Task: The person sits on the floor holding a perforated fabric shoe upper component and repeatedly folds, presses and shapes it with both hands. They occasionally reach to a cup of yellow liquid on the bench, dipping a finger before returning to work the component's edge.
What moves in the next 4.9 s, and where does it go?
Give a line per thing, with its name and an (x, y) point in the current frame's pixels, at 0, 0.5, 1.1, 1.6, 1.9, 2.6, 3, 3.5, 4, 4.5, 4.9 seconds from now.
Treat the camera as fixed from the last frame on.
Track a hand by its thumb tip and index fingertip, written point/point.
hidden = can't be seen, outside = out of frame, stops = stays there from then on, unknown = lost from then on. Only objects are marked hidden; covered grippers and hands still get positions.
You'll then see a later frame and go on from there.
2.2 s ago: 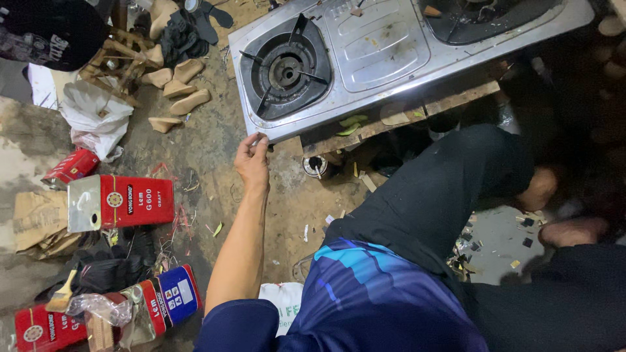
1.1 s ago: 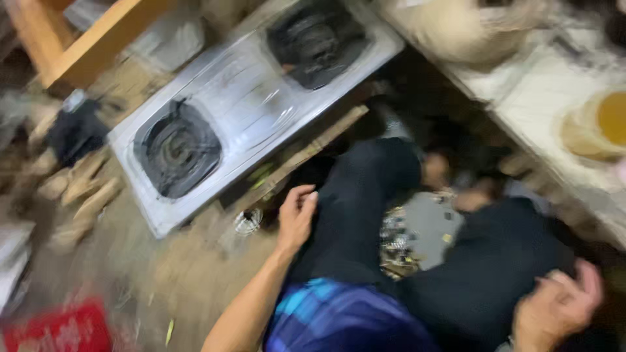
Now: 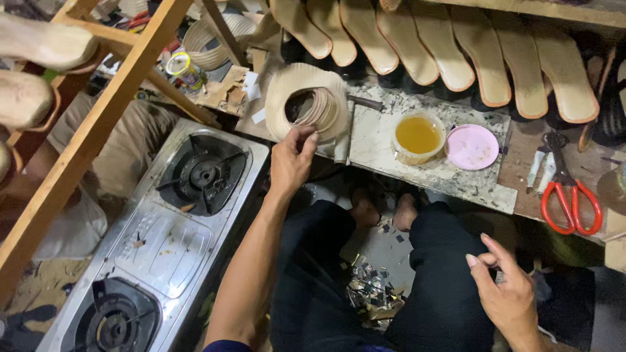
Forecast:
beige perforated fabric shoe upper: (303, 102) (320, 237) (291, 288) (362, 271) (356, 284) (343, 282) (285, 305) (324, 293) (347, 284) (327, 258) (344, 258)
left hand: (313, 137)/(309, 133) (317, 238)/(311, 221) (343, 246)/(352, 248) (358, 243)/(368, 231) (356, 243)/(366, 233) (335, 233)/(338, 227) (321, 233)/(333, 225) (348, 231)/(355, 219) (354, 235)/(363, 226) (310, 223)/(317, 220) (327, 223)/(336, 214)
right hand: (471, 262)/(484, 238) (450, 205)/(455, 188) (423, 169)/(436, 169) (401, 269)/(387, 251) (407, 270)/(387, 255) (427, 182)/(427, 163) (432, 149)/(446, 145) (389, 257)/(379, 233) (396, 254)/(374, 242) (408, 164)/(419, 133) (427, 172)/(436, 171)

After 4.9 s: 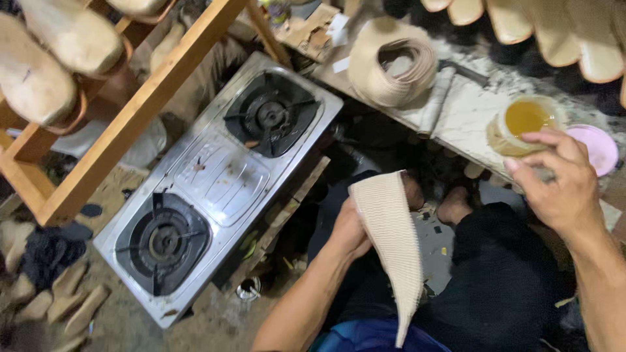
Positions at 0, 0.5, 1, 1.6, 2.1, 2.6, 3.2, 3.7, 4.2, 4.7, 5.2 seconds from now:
beige perforated fabric shoe upper: (389, 235) (397, 246) (390, 250) (379, 273) (361, 257) (386, 257) (391, 264) (360, 262) (370, 254) (369, 259) (386, 262)
left hand: (380, 195)/(390, 189) (401, 200)/(414, 193) (392, 206)/(408, 201) (390, 201)/(402, 198) (382, 203)/(395, 204) (407, 206)/(421, 201) (396, 197)/(418, 198) (394, 220)/(401, 222) (406, 215)/(418, 216) (413, 216)/(425, 218) (415, 217)/(426, 219)
right hand: (510, 169)/(519, 171) (445, 237)/(433, 212) (448, 239)/(428, 224) (441, 208)/(444, 178) (494, 170)/(507, 163) (450, 240)/(438, 215) (434, 251)/(435, 217) (488, 155)/(512, 130) (445, 248)/(439, 224) (453, 253)/(438, 236) (446, 234)/(451, 201)

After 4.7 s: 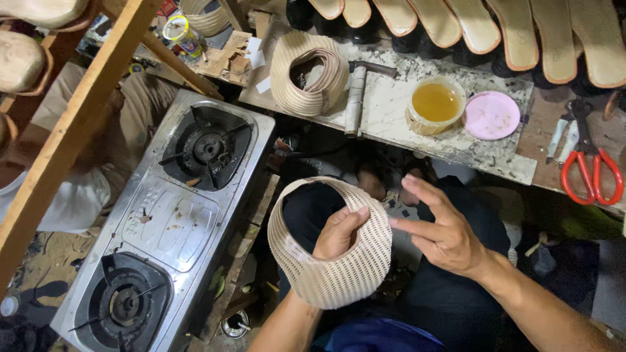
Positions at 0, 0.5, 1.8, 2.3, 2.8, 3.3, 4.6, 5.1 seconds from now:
beige perforated fabric shoe upper: (335, 262) (354, 260) (337, 265) (344, 261) (339, 262) (350, 268) (345, 271) (342, 283)
left hand: (365, 210)/(377, 209) (370, 210)/(381, 209) (363, 215)/(375, 215) (361, 216)/(375, 219) (355, 222)/(369, 227) (371, 227)/(385, 229) (366, 241)/(381, 226) (370, 243)/(382, 235)
right hand: (411, 234)/(390, 223) (400, 219)/(396, 186) (413, 237)/(394, 225) (396, 229)/(391, 196) (419, 153)/(428, 143) (410, 224)/(390, 213) (408, 231)/(393, 215) (413, 228)/(398, 207)

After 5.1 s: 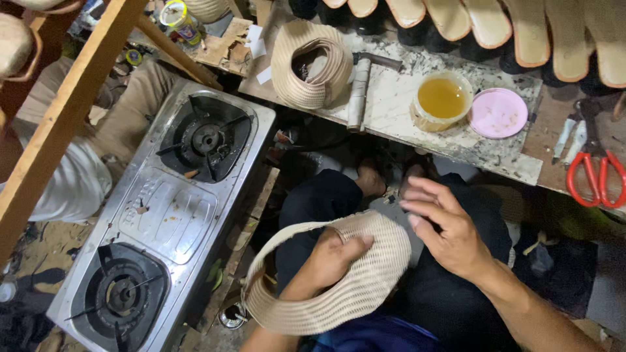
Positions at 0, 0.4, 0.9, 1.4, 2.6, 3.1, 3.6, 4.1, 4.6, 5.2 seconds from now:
beige perforated fabric shoe upper: (340, 279) (345, 263) (342, 269) (344, 279) (358, 261) (357, 261) (358, 254) (351, 242) (353, 245) (359, 254)
left hand: (370, 240)/(381, 232) (363, 221)/(373, 215) (358, 235)/(372, 219) (361, 234)/(373, 222) (363, 232)/(372, 205) (359, 231)/(370, 207) (357, 223)/(365, 199) (357, 217)/(362, 206) (353, 223)/(357, 209) (364, 236)/(369, 216)
right hand: (413, 225)/(399, 204) (416, 162)/(421, 132) (401, 215)/(389, 195) (412, 210)/(392, 197) (411, 199)/(389, 186) (411, 205)/(389, 185) (408, 213)/(389, 191) (407, 178)/(409, 151) (433, 156)/(438, 151) (404, 230)/(388, 218)

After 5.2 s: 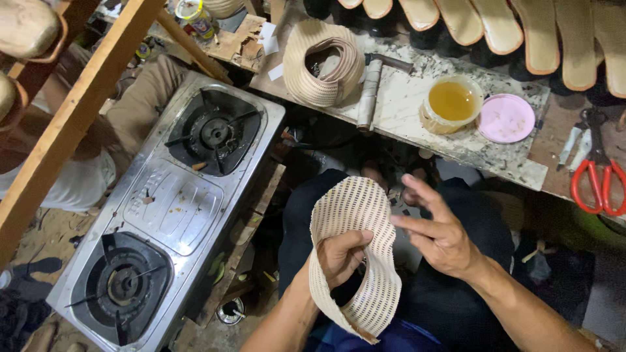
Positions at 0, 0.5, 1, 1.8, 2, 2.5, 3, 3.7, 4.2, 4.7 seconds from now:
beige perforated fabric shoe upper: (362, 252) (364, 245) (361, 238) (359, 239) (359, 237) (338, 221) (334, 225) (340, 224) (349, 212) (329, 206)
left hand: (368, 235)/(373, 215) (365, 223)/(369, 204) (370, 221)/(377, 215) (369, 222)/(375, 212) (366, 216)/(369, 209) (364, 216)/(372, 214) (357, 219)/(368, 228) (373, 222)/(383, 225) (374, 210)/(380, 216) (359, 220)/(365, 219)
right hand: (407, 231)/(393, 217) (411, 229)/(393, 217) (419, 181)/(419, 154) (412, 232)/(390, 218) (414, 231)/(392, 217) (401, 215)/(395, 186) (446, 137)/(456, 134) (411, 241)/(392, 230) (393, 238)/(394, 203) (434, 131)/(449, 102)

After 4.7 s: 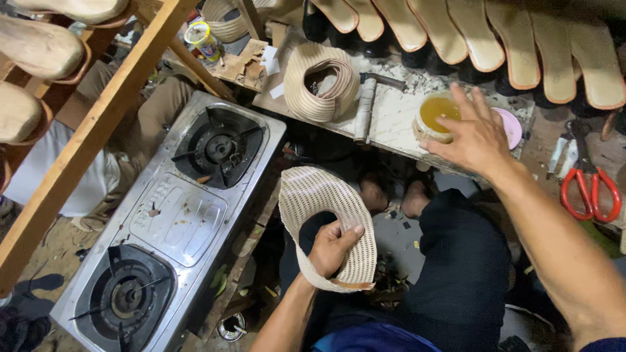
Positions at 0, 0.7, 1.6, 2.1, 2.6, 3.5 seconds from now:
beige perforated fabric shoe upper: (329, 217) (336, 215) (349, 252) (317, 270) (349, 262) (353, 263)
left hand: (358, 230)/(365, 229) (376, 232)/(387, 231) (372, 226)/(377, 221) (351, 233)/(359, 219) (374, 231)/(381, 212) (375, 232)/(384, 210)
right hand: (428, 143)/(441, 116) (402, 243)/(387, 224) (391, 250)/(399, 202) (435, 145)/(449, 132) (402, 243)/(384, 224) (410, 253)/(392, 246)

